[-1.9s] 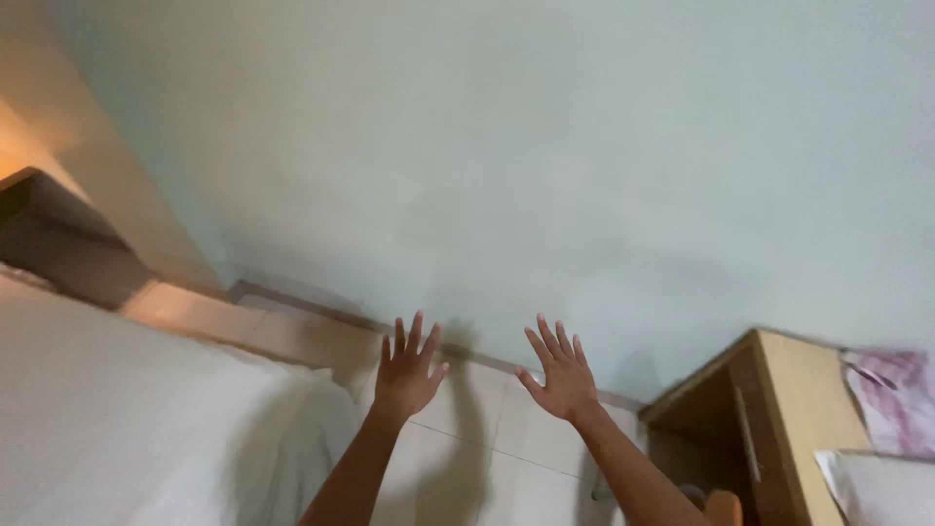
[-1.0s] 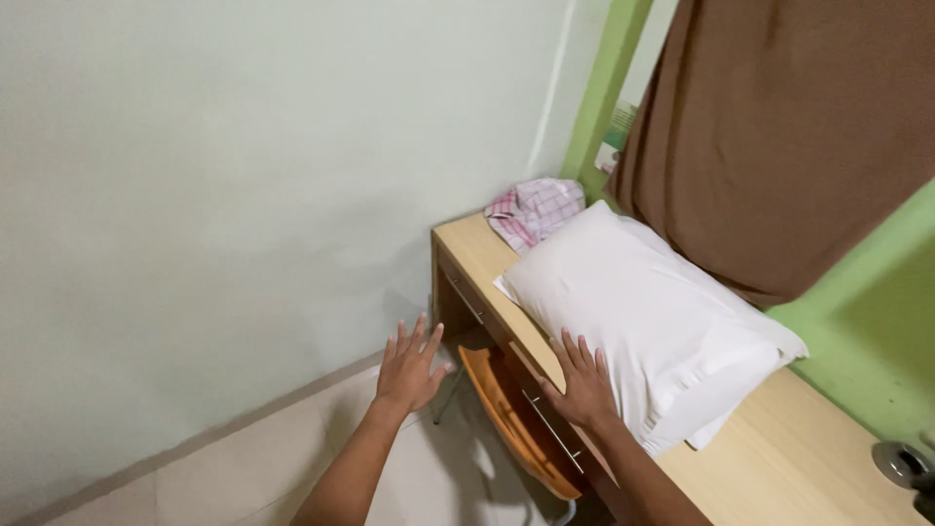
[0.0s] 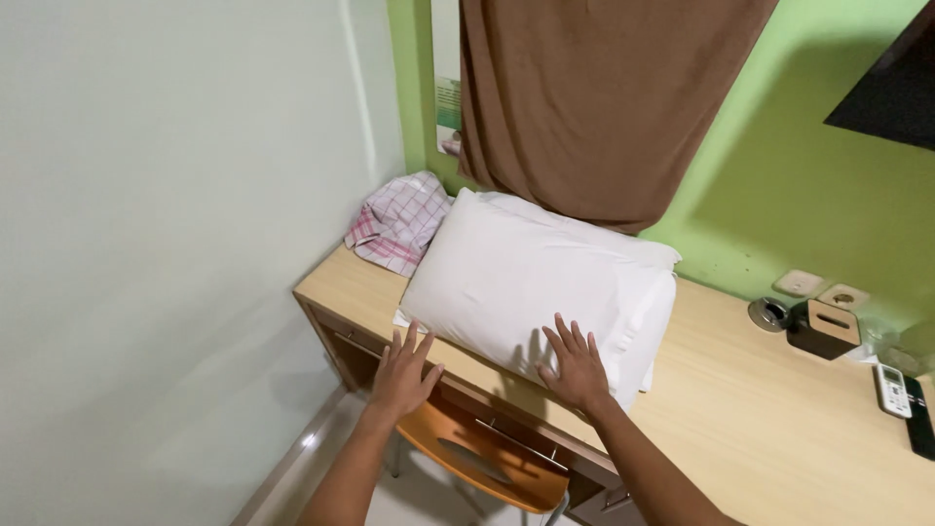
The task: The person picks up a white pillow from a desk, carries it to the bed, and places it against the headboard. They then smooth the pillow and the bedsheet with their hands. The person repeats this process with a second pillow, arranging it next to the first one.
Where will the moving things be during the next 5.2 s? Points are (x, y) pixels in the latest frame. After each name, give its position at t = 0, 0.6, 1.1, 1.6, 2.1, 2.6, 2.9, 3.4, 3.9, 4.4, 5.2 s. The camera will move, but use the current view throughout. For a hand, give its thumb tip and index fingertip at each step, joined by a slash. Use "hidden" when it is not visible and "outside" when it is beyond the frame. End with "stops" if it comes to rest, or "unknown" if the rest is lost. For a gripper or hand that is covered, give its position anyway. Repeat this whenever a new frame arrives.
white pillow: (538, 297) (538, 297) (538, 297) (538, 297) (528, 298) (508, 332) (518, 321) (532, 288) (528, 292) (518, 293) (508, 308)
left hand: (441, 366)/(430, 332) (507, 285)/(498, 256) (511, 289)/(504, 264) (511, 292)/(505, 267) (509, 291)/(504, 264) (515, 295)/(525, 272) (524, 273)/(532, 268) (500, 281)/(510, 259) (494, 290)/(506, 268) (514, 251)/(515, 235) (498, 269)/(497, 252)
right hand: (537, 368)/(545, 327) (537, 289)/(553, 261) (537, 294)/(552, 267) (531, 252)/(556, 230) (538, 263)/(542, 256) (534, 300)/(537, 285) (542, 283)/(544, 272) (520, 284)/(522, 261) (535, 257)/(560, 238) (529, 272)/(561, 260) (516, 294)/(545, 275)

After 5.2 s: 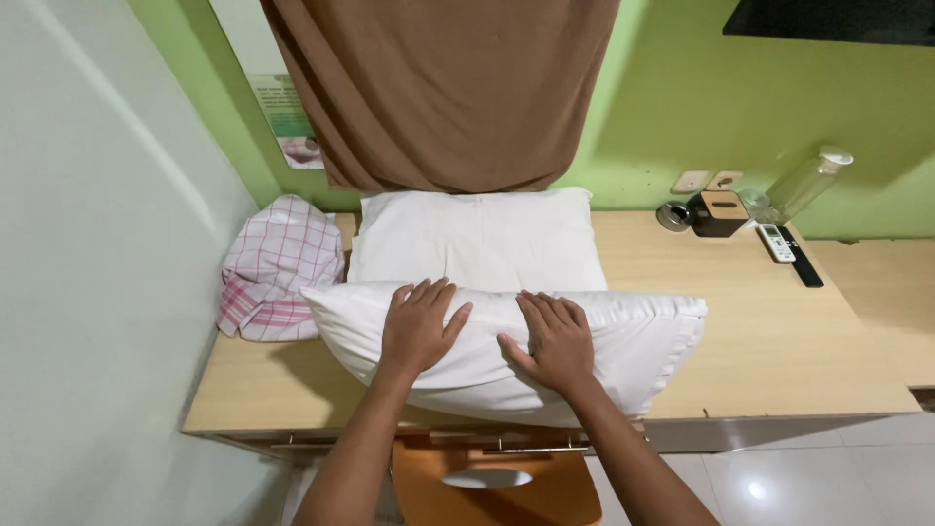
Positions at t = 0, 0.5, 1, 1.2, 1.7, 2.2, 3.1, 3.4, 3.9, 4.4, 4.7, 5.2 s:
left hand: (466, 309)/(450, 287) (464, 320)/(448, 298) (464, 323)/(448, 302) (462, 323)/(448, 301) (408, 312)/(389, 292) (412, 303)/(396, 286) (487, 316)/(472, 285) (490, 318)/(477, 293) (488, 322)/(477, 296) (490, 362)/(484, 294) (499, 340)/(485, 293) (498, 360)/(490, 284)
right hand: (503, 333)/(522, 296) (500, 348)/(520, 309) (499, 350)/(518, 310) (513, 350)/(527, 307) (542, 345)/(562, 308) (435, 333)/(448, 292) (520, 340)/(553, 303) (520, 342)/(554, 313) (495, 379)/(521, 304) (491, 367)/(521, 300) (496, 356)/(519, 296) (488, 376)/(508, 286)

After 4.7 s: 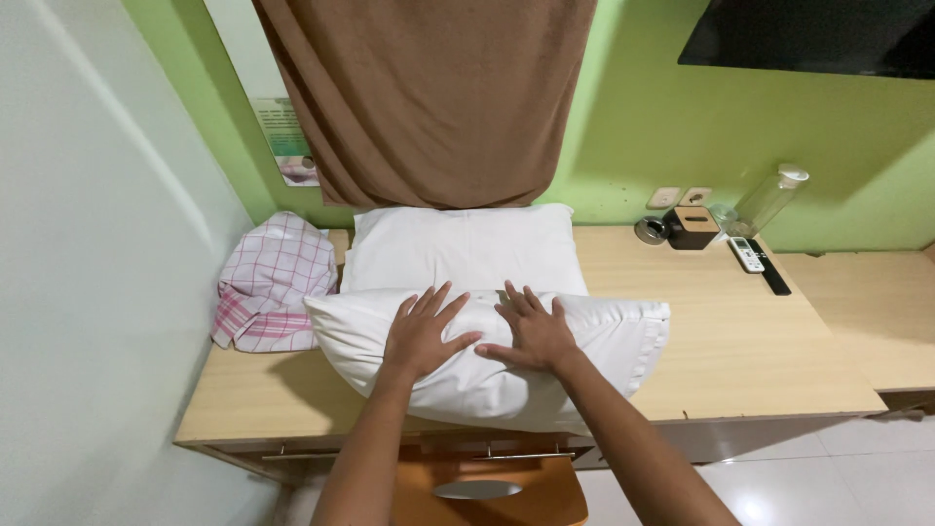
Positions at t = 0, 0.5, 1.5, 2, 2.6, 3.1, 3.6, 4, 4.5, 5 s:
white pillow: (486, 358) (487, 357) (493, 356) (490, 344) (483, 351) (525, 364) outside outside outside outside
left hand: (479, 338)/(466, 295) (478, 357)/(471, 287) (475, 330)/(471, 295) (484, 322)/(477, 285) (479, 326)/(483, 298) (515, 340)/(520, 319) outside/(787, 515) outside outside unknown
right hand: (477, 353)/(498, 298) (469, 373)/(488, 289) (478, 334)/(487, 294) (475, 334)/(493, 270) (477, 328)/(493, 299) (526, 345)/(542, 320) outside outside unknown

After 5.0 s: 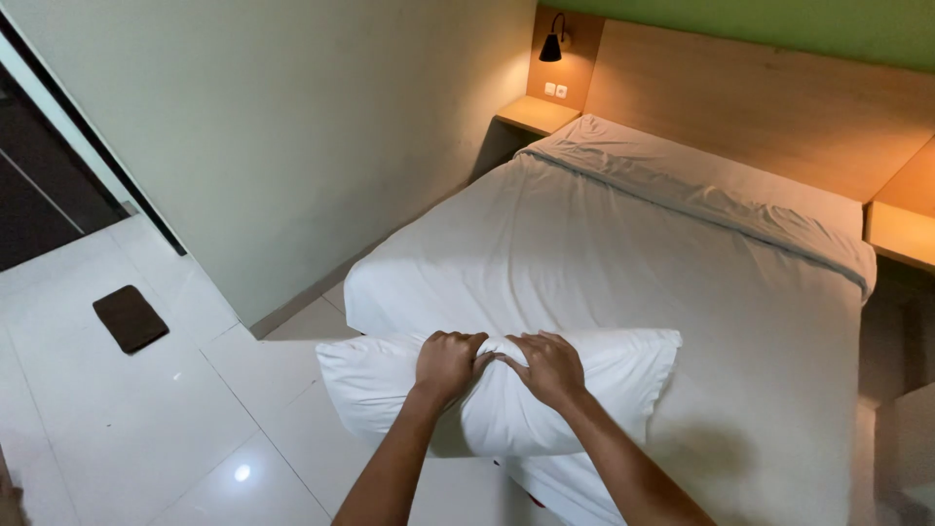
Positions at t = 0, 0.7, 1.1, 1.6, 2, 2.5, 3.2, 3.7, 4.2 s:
white pillow: (497, 394) (432, 286) (417, 231) (405, 195) (408, 181) (427, 161) (442, 130) (458, 123) (506, 107)
left hand: (494, 355)/(483, 345) (432, 253)/(426, 248) (418, 206)/(414, 199) (401, 179)/(403, 169) (410, 164)/(413, 157) (430, 147)/(433, 140) (447, 125)/(454, 115) (464, 118)/(472, 110) (510, 101)/(518, 94)
right hand: (500, 359)/(509, 340) (435, 253)/(446, 244) (420, 207)/(431, 200) (416, 189)/(416, 168) (415, 167)/(423, 155) (435, 150)/(447, 142) (450, 129)/(460, 115) (466, 120)/(477, 110) (513, 106)/(522, 95)

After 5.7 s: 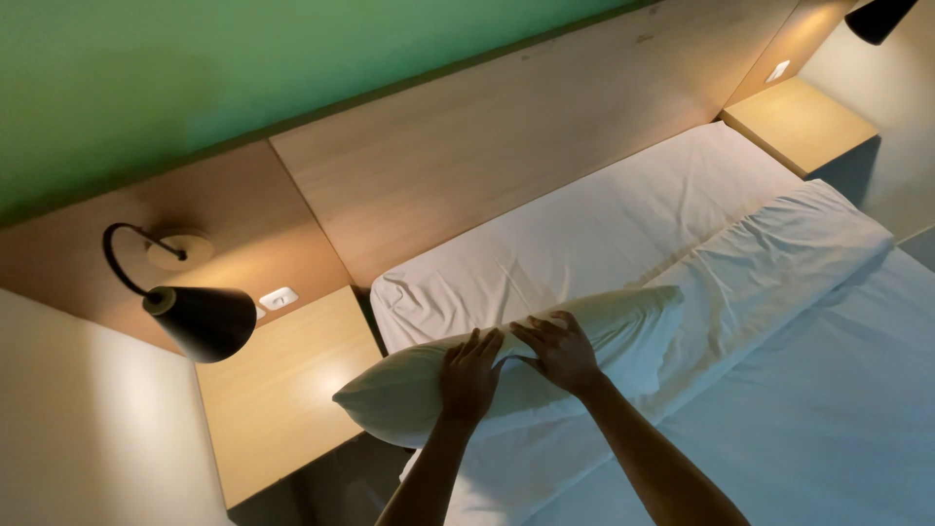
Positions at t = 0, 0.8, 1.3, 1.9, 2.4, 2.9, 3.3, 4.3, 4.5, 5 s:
white pillow: (519, 368) (482, 289) (492, 316) (497, 348) (497, 341) (498, 337) stops
left hand: (503, 359)/(499, 333) (479, 300)/(475, 278) (501, 339)/(494, 312) (516, 433)/(513, 404) (491, 349)/(475, 318) (484, 344)/(468, 318) (485, 347)/(469, 323) (485, 342)/(471, 315) (473, 334)/(464, 307) (480, 327)/(465, 295)
right hand: (519, 358)/(513, 323) (486, 298)/(481, 269) (505, 338)/(500, 307) (549, 422)/(548, 389) (517, 348)/(535, 318) (494, 337)/(509, 309) (496, 343)/(512, 315) (494, 337)/(510, 311) (482, 344)/(499, 317) (486, 345)/(521, 317)

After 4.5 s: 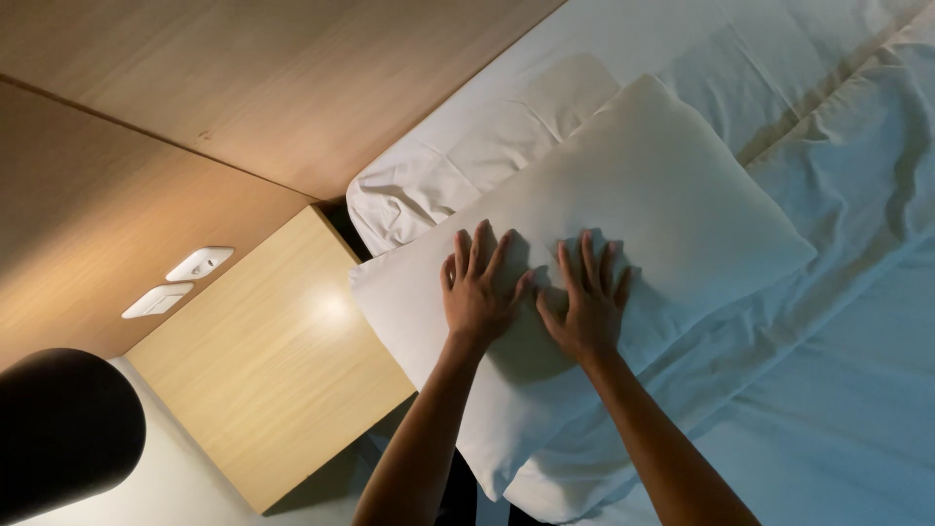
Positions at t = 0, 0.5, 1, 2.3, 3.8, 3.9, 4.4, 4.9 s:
white pillow: (570, 266) (569, 264) (567, 271) (524, 197) (537, 177) (535, 178) (538, 172) (530, 173)
left hand: (530, 276)/(508, 232) (538, 260)/(505, 206) (519, 266)/(527, 225) (493, 219)/(471, 176) (488, 223)/(469, 186) (488, 223)/(469, 186) (488, 217)/(469, 180) (486, 207)/(463, 166)
right hand: (544, 287)/(567, 241) (548, 284)/(600, 230) (572, 268)/(585, 239) (516, 224)/(542, 175) (508, 224)/(531, 187) (507, 224)/(529, 186) (510, 218)/(534, 180) (512, 211)/(538, 164)

